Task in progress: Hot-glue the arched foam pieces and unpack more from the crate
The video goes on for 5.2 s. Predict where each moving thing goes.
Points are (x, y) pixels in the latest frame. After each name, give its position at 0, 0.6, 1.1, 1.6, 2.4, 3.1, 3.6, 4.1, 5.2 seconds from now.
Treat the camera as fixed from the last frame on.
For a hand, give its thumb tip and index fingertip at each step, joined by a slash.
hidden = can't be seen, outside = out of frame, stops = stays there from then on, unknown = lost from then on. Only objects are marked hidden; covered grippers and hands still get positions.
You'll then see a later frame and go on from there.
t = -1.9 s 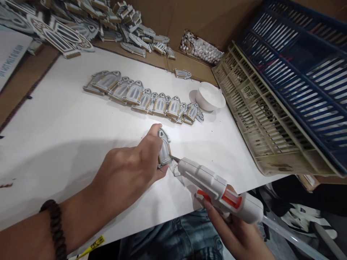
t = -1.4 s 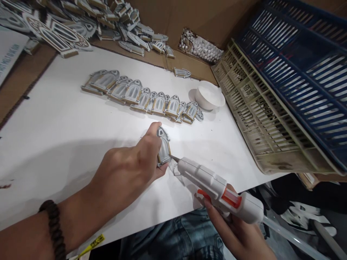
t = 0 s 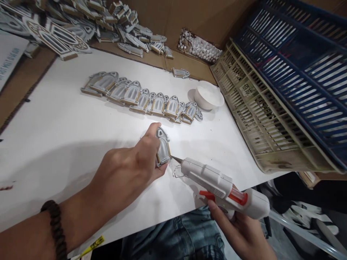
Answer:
white hot glue gun: (225, 190) (235, 188) (246, 181) (233, 150) (236, 149) stops
arched grey-white foam piece: (163, 147) (163, 147) (161, 140) (157, 137) (158, 139) (162, 145) (163, 146) (161, 131) (159, 131)
left hand: (161, 156)/(166, 131) (162, 155)/(163, 131) (155, 147)/(158, 134) (155, 144)/(150, 140) (158, 145)/(149, 139) (159, 151)/(159, 143) (161, 151)/(160, 144) (148, 113)/(152, 125) (155, 127)/(150, 129)
right hand: (208, 208)/(204, 193) (213, 205)/(210, 202) (217, 190)/(214, 187) (221, 161)/(217, 155) (254, 195)/(241, 203) (174, 155)/(166, 152) (174, 155)/(171, 162) (183, 161)/(182, 173) (190, 162)/(182, 176)

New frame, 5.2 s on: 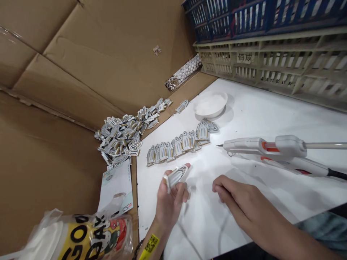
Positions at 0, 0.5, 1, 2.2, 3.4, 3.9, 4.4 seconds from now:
arched grey-white foam piece: (177, 177) (198, 187) (202, 188) (189, 177) (162, 149) hidden hidden
arched grey-white foam piece: (182, 106) (182, 106) (182, 106) (182, 106) (182, 106) (179, 103) (173, 119)
left hand: (169, 182)/(174, 177) (204, 204)/(184, 202) (207, 203)/(187, 198) (196, 188)/(175, 181) (169, 154)/(163, 138) (181, 105)/(177, 103) (181, 120)/(178, 131)
right hand: (215, 186)/(218, 200) (212, 181)/(213, 190) (212, 182)/(214, 189) (207, 182)/(213, 196) unknown

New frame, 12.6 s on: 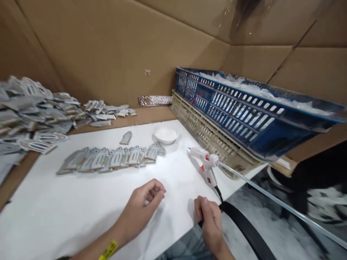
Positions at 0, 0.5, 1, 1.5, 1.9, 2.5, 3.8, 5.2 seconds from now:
left hand: (166, 190)/(163, 197) (167, 192)/(166, 200) (165, 191)/(165, 195) (157, 194)/(161, 177) (158, 191)/(160, 185) (165, 188)/(159, 199) (164, 188)/(168, 197) (159, 193)/(161, 193)
right hand: (202, 199)/(200, 224) (216, 250)/(198, 233) (192, 200)/(185, 219) (159, 182)/(164, 218) (159, 181)/(164, 217) (165, 189)/(158, 219) (164, 194)/(163, 230) (166, 181)/(171, 222)

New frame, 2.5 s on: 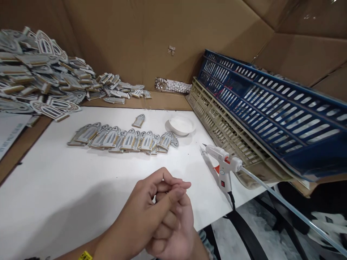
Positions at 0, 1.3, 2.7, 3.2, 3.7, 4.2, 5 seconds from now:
left hand: (187, 184)/(177, 194) (184, 183)/(187, 194) (176, 186)/(178, 187) (184, 187)/(176, 188) (176, 198)/(173, 192) (176, 194)/(169, 193) (176, 196)/(175, 191)
right hand: (174, 180)/(167, 211) (173, 185)/(169, 221) (180, 173)/(186, 221) (174, 184)/(176, 233) (173, 189)/(170, 238) (175, 182)/(175, 233) (165, 193)/(161, 233)

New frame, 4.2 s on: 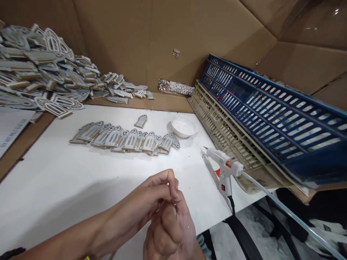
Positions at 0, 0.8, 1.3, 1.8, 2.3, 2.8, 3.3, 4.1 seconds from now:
left hand: (179, 196)/(172, 195) (179, 198)/(178, 193) (180, 194)/(173, 194) (173, 191)/(173, 192) (187, 192)/(177, 193) (183, 189)/(182, 189) (184, 189)/(180, 195) (192, 215)/(196, 224)
right hand: (176, 184)/(175, 236) (165, 195)/(160, 235) (173, 188)/(171, 237) (175, 181)/(177, 235) (179, 179)/(180, 232) (177, 181)/(187, 232) (186, 183)/(184, 228) (192, 212)/(184, 223)

